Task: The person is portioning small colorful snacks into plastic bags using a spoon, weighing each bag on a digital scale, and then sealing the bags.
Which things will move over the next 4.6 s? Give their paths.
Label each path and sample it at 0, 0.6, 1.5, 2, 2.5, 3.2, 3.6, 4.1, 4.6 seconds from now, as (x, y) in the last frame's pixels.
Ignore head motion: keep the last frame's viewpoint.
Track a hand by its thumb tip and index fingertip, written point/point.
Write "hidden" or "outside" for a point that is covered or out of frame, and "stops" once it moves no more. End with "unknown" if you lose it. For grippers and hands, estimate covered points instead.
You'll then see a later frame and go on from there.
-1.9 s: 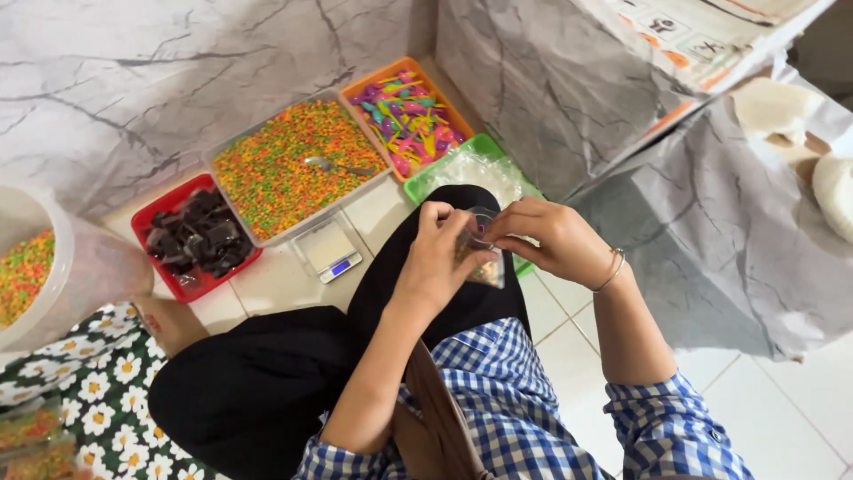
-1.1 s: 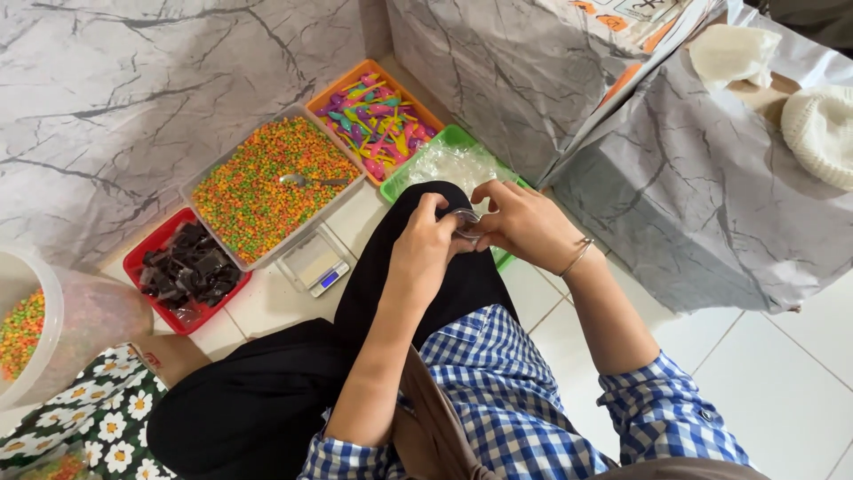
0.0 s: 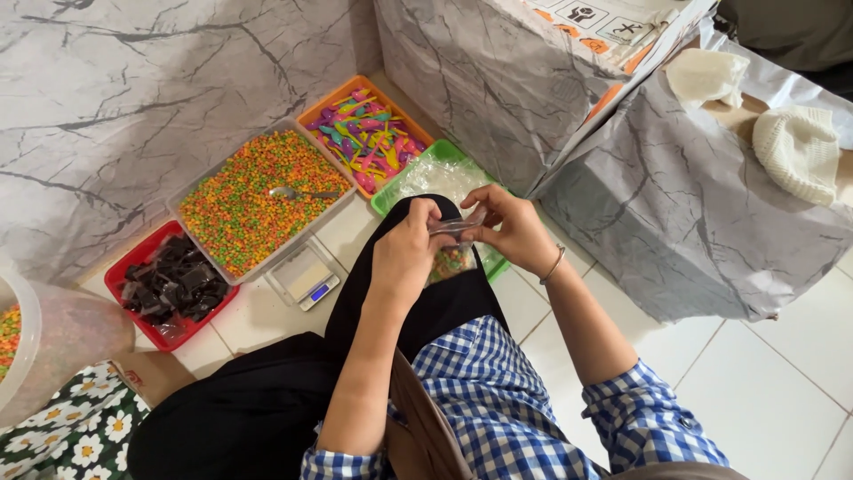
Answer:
clear zip bag of colorful snacks: (452, 252) (452, 258) (435, 253) (435, 264) (433, 265) (435, 271) (390, 267) (59, 460) outside
left hand: (459, 242)/(433, 221) (447, 235)/(434, 219) (435, 236)/(426, 223) (435, 244)/(433, 240) (433, 246)/(432, 242) (432, 249)/(433, 244) (393, 251)/(390, 247) (98, 433)/(80, 432) outside
right hand: (460, 239)/(467, 203) (461, 238)/(460, 226) (445, 241)/(444, 208) (444, 242)/(445, 231) (442, 247)/(441, 235) (440, 247)/(442, 241) (420, 228)/(411, 220) (397, 167)/(410, 169) (426, 189)/(443, 166)

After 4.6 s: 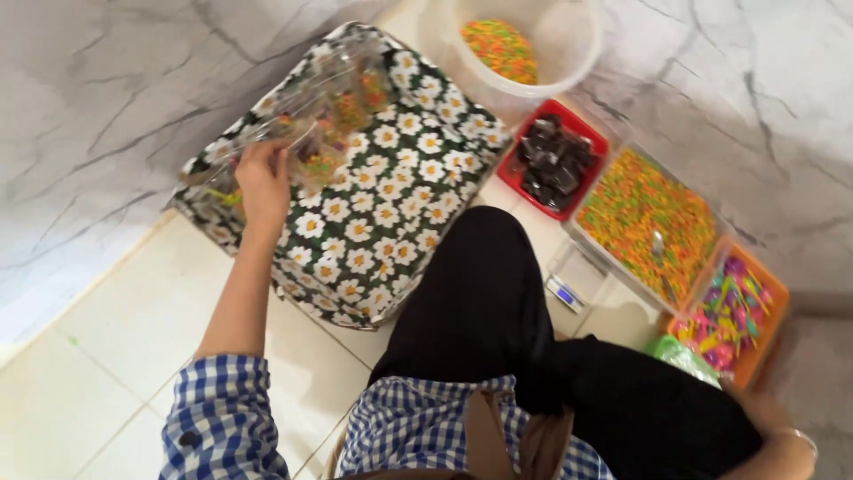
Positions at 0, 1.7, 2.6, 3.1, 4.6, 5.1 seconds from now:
clear zip bag of colorful snacks: (312, 157) (307, 147) (363, 135) hidden hidden hidden
clear zip bag: hidden hidden hidden hidden (791, 436) (757, 450)
left hand: (285, 156)/(286, 146) (324, 211)/(312, 182) (553, 237)/(555, 220) (540, 255)/(525, 249) outside (753, 441)/outside
right hand: (724, 382)/(746, 397) (803, 338)/(826, 342) (734, 367)/(746, 383) outside (745, 467)/(751, 470) outside

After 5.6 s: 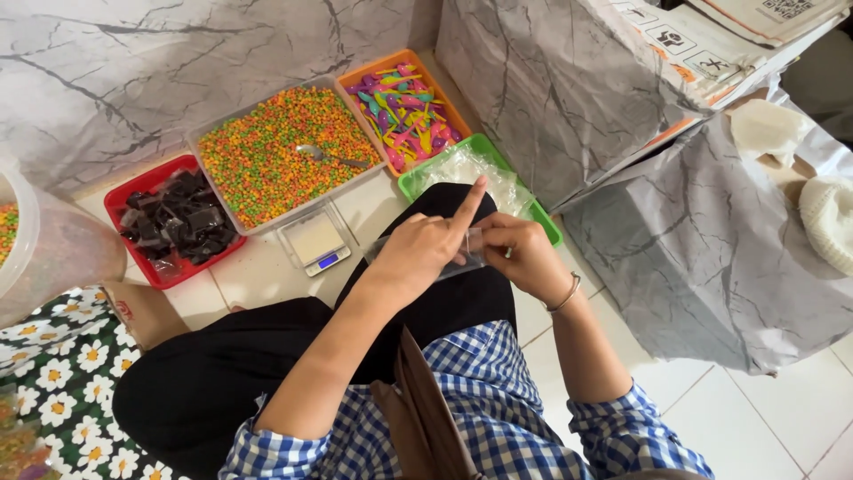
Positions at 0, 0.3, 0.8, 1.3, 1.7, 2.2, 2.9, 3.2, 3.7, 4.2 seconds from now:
clear zip bag: (446, 253) (457, 228) (457, 227) (439, 211) (375, 126) (385, 119) (384, 122) (388, 121) (384, 129) (352, 140)
small pink plastic spoon: hidden hidden hidden hidden hidden hidden hidden hidden (432, 106) (357, 139)
left hand: (463, 265)/(480, 184) (437, 260)/(402, 150) (448, 226)/(391, 151) (449, 238)/(442, 183) (395, 131)/(380, 111) (402, 128)/(384, 102) (403, 131)/(384, 108) (406, 130)/(387, 106) (405, 139)/(384, 115) (384, 156)/(351, 126)
right hand: (484, 253)/(478, 257) (499, 243)/(485, 242) (491, 241)/(481, 225) (456, 211)/(448, 219) (464, 121)/(460, 116) (414, 140)/(410, 134) (406, 126)/(408, 133) (405, 126)/(407, 139) (429, 109)/(447, 93) (354, 122)/(342, 109)

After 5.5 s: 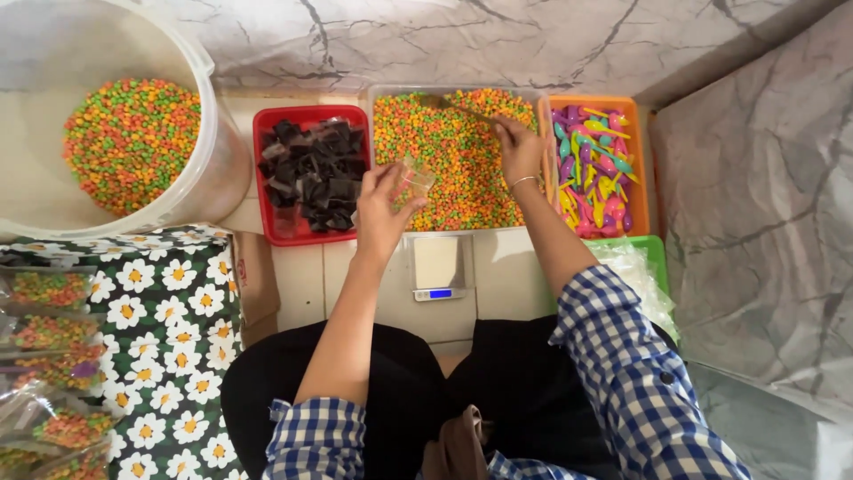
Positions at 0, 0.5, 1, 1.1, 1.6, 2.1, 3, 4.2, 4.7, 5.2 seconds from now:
clear zip bag: (407, 185) (400, 197) (402, 203) (403, 203) (410, 193) (394, 179) (400, 194) (395, 178) (398, 189) (405, 191)
metal spoon: (462, 111) (465, 174) (480, 182) (475, 181) (448, 174) (486, 184) (484, 170) (465, 195) (473, 185) (463, 172)
left hand: (431, 202)/(403, 167) (423, 213)/(406, 182) (416, 225)/(407, 185) (417, 225)/(407, 184) (429, 208)/(401, 162) (411, 182)/(390, 159) (415, 213)/(400, 173) (416, 183)/(386, 156) (419, 205)/(394, 165) (421, 211)/(396, 164)
right hand: (498, 126)/(495, 117) (498, 169)/(494, 167) (522, 170)/(520, 166) (519, 168)/(516, 164) (480, 166)/(475, 164) (523, 173)/(520, 174) (533, 164)/(531, 162) (501, 187)/(495, 192) (513, 180)/(510, 180) (511, 159)/(508, 156)

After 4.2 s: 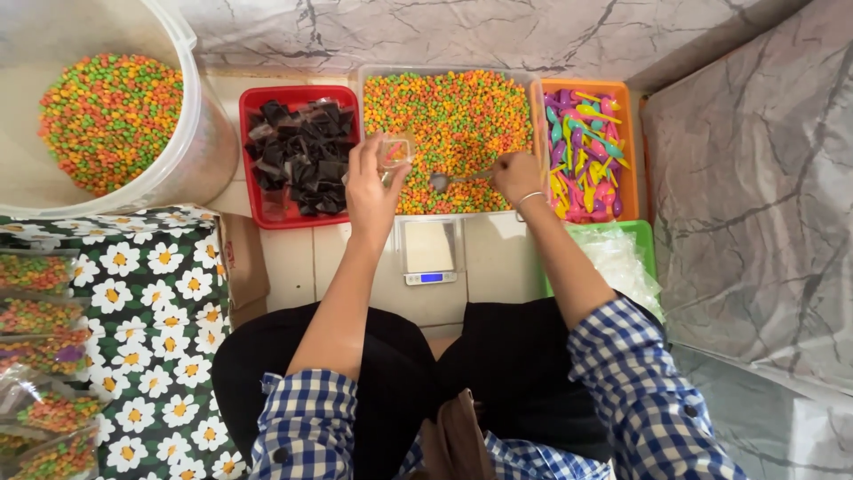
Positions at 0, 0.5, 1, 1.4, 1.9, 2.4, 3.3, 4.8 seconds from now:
clear zip bag: (392, 157) (394, 169) (401, 171) (401, 159) (393, 157) (392, 159) (405, 166) (412, 174)
metal spoon: (461, 177) (469, 167) (460, 152) (435, 147) (479, 147) (453, 171) (455, 152) (462, 188)
left hand: (414, 163)/(383, 134) (416, 187)/(391, 144) (418, 192)/(393, 143) (427, 175)/(376, 126) (420, 167)/(363, 123) (419, 168)/(362, 123) (419, 188)/(383, 130) (415, 191)/(390, 121)
right hand: (498, 170)/(492, 175) (511, 163)/(507, 164) (511, 140)/(507, 137) (480, 159)/(469, 150) (517, 149)/(512, 147) (480, 171)/(478, 170) (506, 137)/(497, 141) (500, 182)/(527, 149)

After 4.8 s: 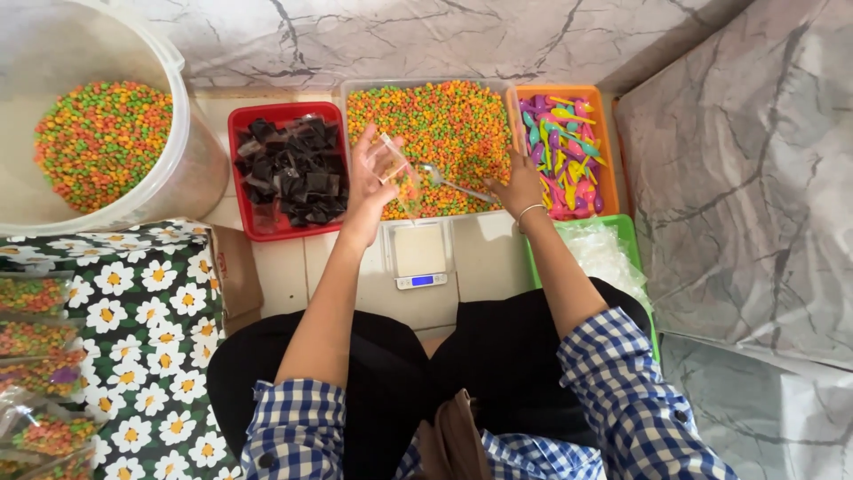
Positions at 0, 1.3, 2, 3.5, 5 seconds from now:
clear zip bag: (397, 176) (408, 257) (392, 245) (392, 245) (413, 264)
small pink plastic spoon: hidden (404, 255) (391, 243) (391, 243) hidden
left hand: (400, 190)/(372, 126) (381, 251)/(373, 251) (358, 240)/(357, 238) (346, 241)/(344, 248) (395, 276)/(400, 275)
right hand: (484, 182)/(508, 149) (442, 285)/(455, 242) (525, 270)/(527, 257) (528, 272)/(533, 260) (474, 297)/(462, 270)

